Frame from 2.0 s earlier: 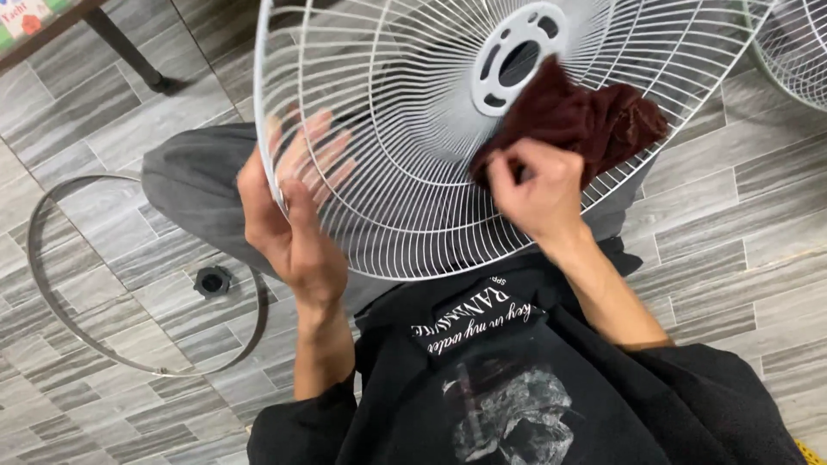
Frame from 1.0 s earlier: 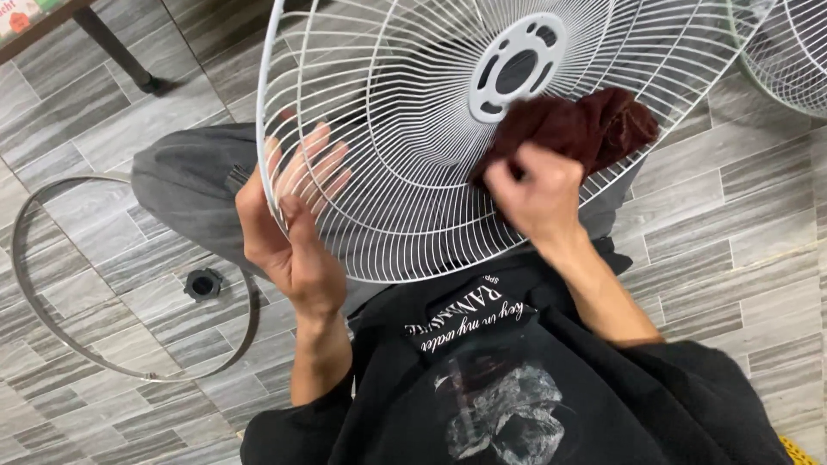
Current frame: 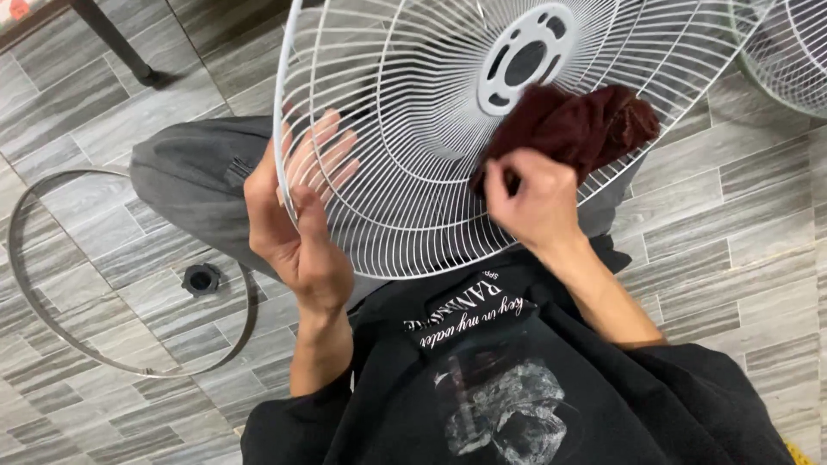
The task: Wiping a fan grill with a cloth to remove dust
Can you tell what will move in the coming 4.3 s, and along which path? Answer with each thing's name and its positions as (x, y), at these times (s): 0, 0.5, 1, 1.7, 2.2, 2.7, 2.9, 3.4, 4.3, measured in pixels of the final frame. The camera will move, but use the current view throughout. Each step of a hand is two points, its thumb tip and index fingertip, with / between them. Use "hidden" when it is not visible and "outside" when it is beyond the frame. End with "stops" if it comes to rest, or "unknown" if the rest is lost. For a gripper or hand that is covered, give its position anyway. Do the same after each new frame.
dark maroon cloth: (569, 133) (576, 119) (578, 117) (575, 119) (582, 111) (584, 120) (581, 127) (579, 116) (580, 124)
right hand: (498, 166)/(502, 170) (509, 143)/(511, 153) (513, 129)/(519, 138) (508, 145)/(511, 152) (525, 125)/(532, 132) (522, 128)/(532, 134) (510, 154)/(512, 155) (521, 123)/(530, 131) (513, 145)/(516, 141)

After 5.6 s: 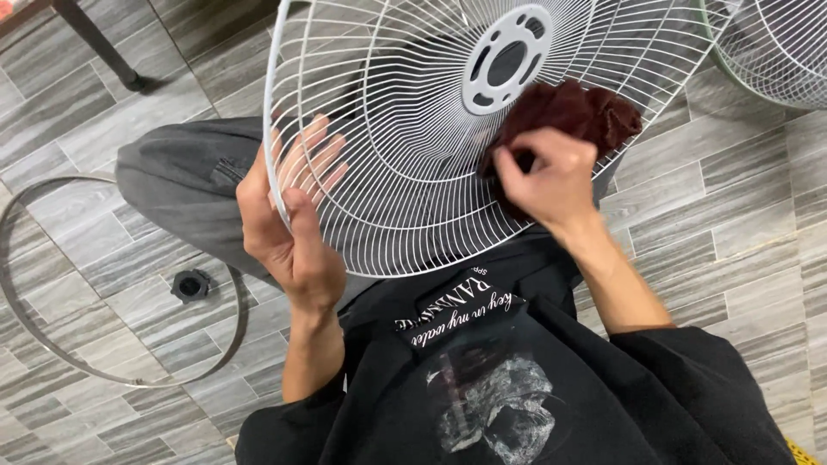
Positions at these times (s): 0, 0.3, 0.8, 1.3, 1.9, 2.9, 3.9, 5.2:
right hand: (509, 149)/(507, 145) (516, 134)/(519, 133) (504, 166)/(513, 164) (506, 152)/(509, 145) (508, 136)/(516, 128) (524, 114)/(531, 111) (528, 131)/(527, 128) (529, 106)/(537, 105)

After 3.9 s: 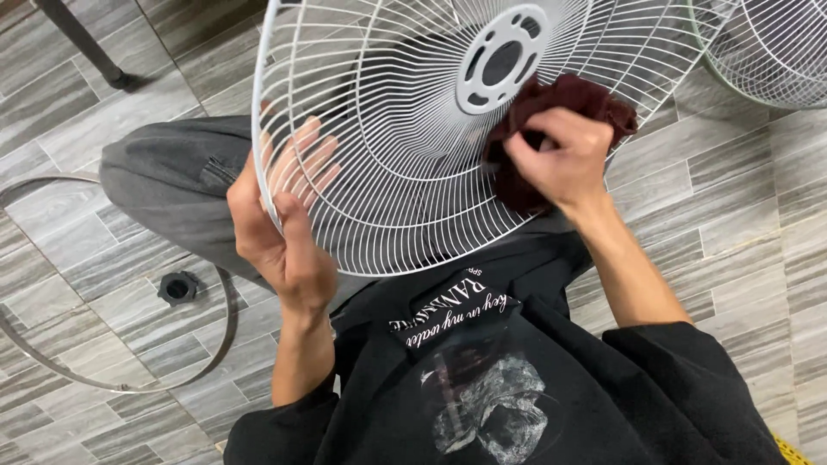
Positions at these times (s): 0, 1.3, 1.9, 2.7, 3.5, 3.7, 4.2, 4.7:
white wire fan grill with slotted hub: (474, 90) (475, 79) (469, 87) (482, 80) (489, 75) (485, 81) (480, 82) (477, 80)
dark maroon cloth: (561, 114) (562, 111) (606, 148) (564, 133) (566, 132) (566, 140) (568, 140) (577, 132)
right hand: (520, 128)/(520, 125) (521, 103)/(529, 101) (757, 97)/(661, 80) (552, 140)/(525, 115) (521, 160)/(514, 131) (510, 162)/(513, 135) (515, 167)/(519, 136) (519, 160)/(527, 126)

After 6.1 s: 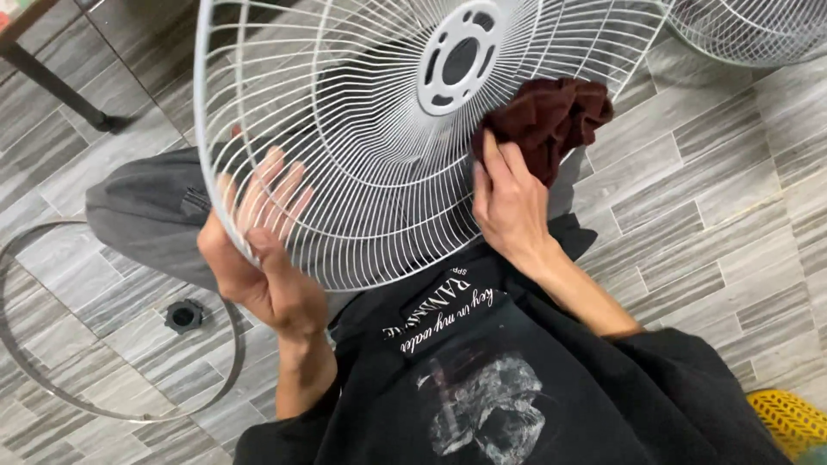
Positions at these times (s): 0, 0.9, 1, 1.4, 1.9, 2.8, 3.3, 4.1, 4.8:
white wire fan grill with slotted hub: (432, 90) (440, 86) (435, 87) (439, 83) (438, 85) (445, 74) (436, 69) (432, 71) (445, 66)
dark maroon cloth: (547, 123) (558, 116) (552, 110) (557, 111) (560, 111) (561, 104) (568, 113) (563, 116) (560, 114)
left hand: (261, 226)/(235, 185) (258, 231)/(230, 185) (263, 235)/(232, 187) (261, 237)/(231, 188) (264, 243)/(232, 198) (270, 244)/(232, 197) (258, 229)/(222, 177) (254, 230)/(219, 179) (271, 236)/(234, 189)
right hand: (482, 168)/(486, 132) (495, 145)/(494, 112) (485, 141)/(488, 100) (493, 141)/(497, 100) (498, 150)/(503, 115) (485, 138)/(491, 89) (496, 137)/(501, 97) (480, 141)/(489, 98) (488, 141)/(498, 99)

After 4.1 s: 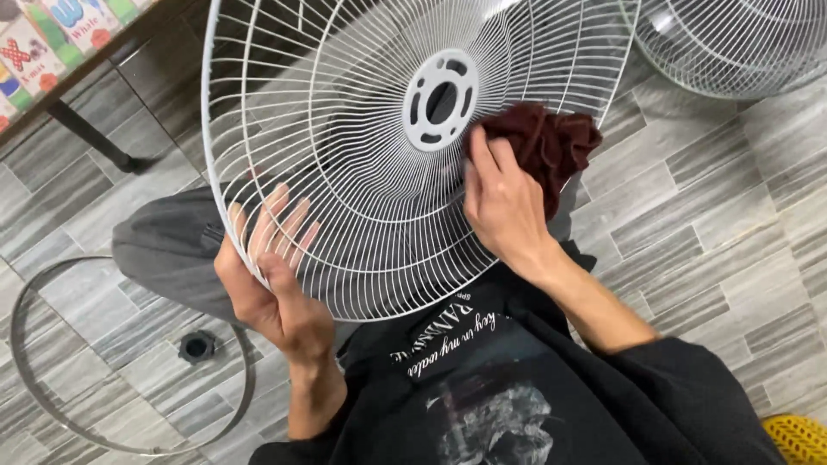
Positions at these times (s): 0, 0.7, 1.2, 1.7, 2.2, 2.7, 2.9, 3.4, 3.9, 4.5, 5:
white wire fan grill with slotted hub: (420, 114) (429, 111) (426, 111) (429, 110) (427, 115) (437, 111) (423, 115) (418, 119) (424, 115) (430, 118) (428, 111)
left hand: (265, 256)/(236, 213) (280, 261)/(249, 221) (268, 256)/(235, 211) (279, 260)/(246, 220) (283, 267)/(251, 229) (289, 285)/(257, 247) (282, 284)/(251, 247) (276, 280)/(247, 246) (276, 285)/(248, 249) (288, 292)/(265, 257) (278, 287)/(253, 250)
right hand: (471, 170)/(478, 132) (480, 170)/(486, 132) (476, 162)/(481, 122) (482, 162)/(487, 121) (484, 163)/(490, 125) (473, 155)/(478, 112) (485, 154)/(487, 115) (485, 153)/(478, 118) (479, 151)/(477, 114) (509, 150)/(502, 118) (490, 149)/(487, 113)

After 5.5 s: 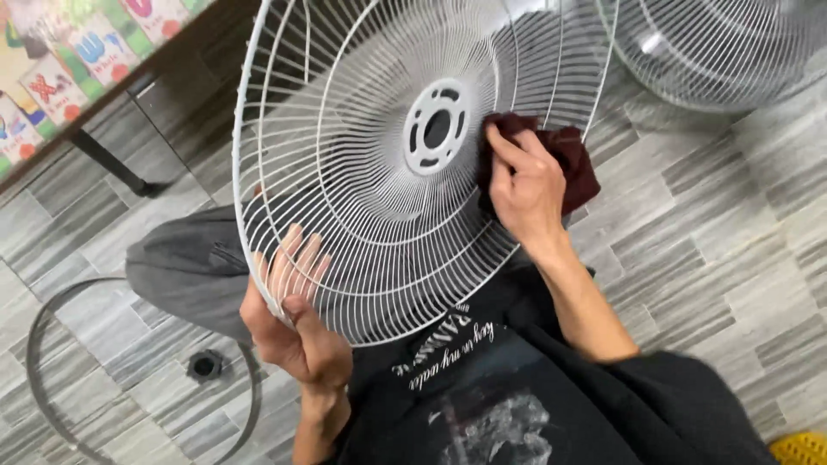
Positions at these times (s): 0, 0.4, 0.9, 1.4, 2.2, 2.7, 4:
left hand: (292, 295)/(262, 260) (296, 297)/(262, 262) (288, 296)/(259, 263) (293, 294)/(262, 259) (297, 300)/(264, 263) (295, 300)/(266, 268) (308, 302)/(272, 273)
right hand: (497, 162)/(485, 131) (517, 149)/(505, 120) (492, 159)/(489, 124) (477, 157)/(478, 118) (495, 138)/(501, 88) (494, 134)/(498, 90) (505, 99)/(512, 49)

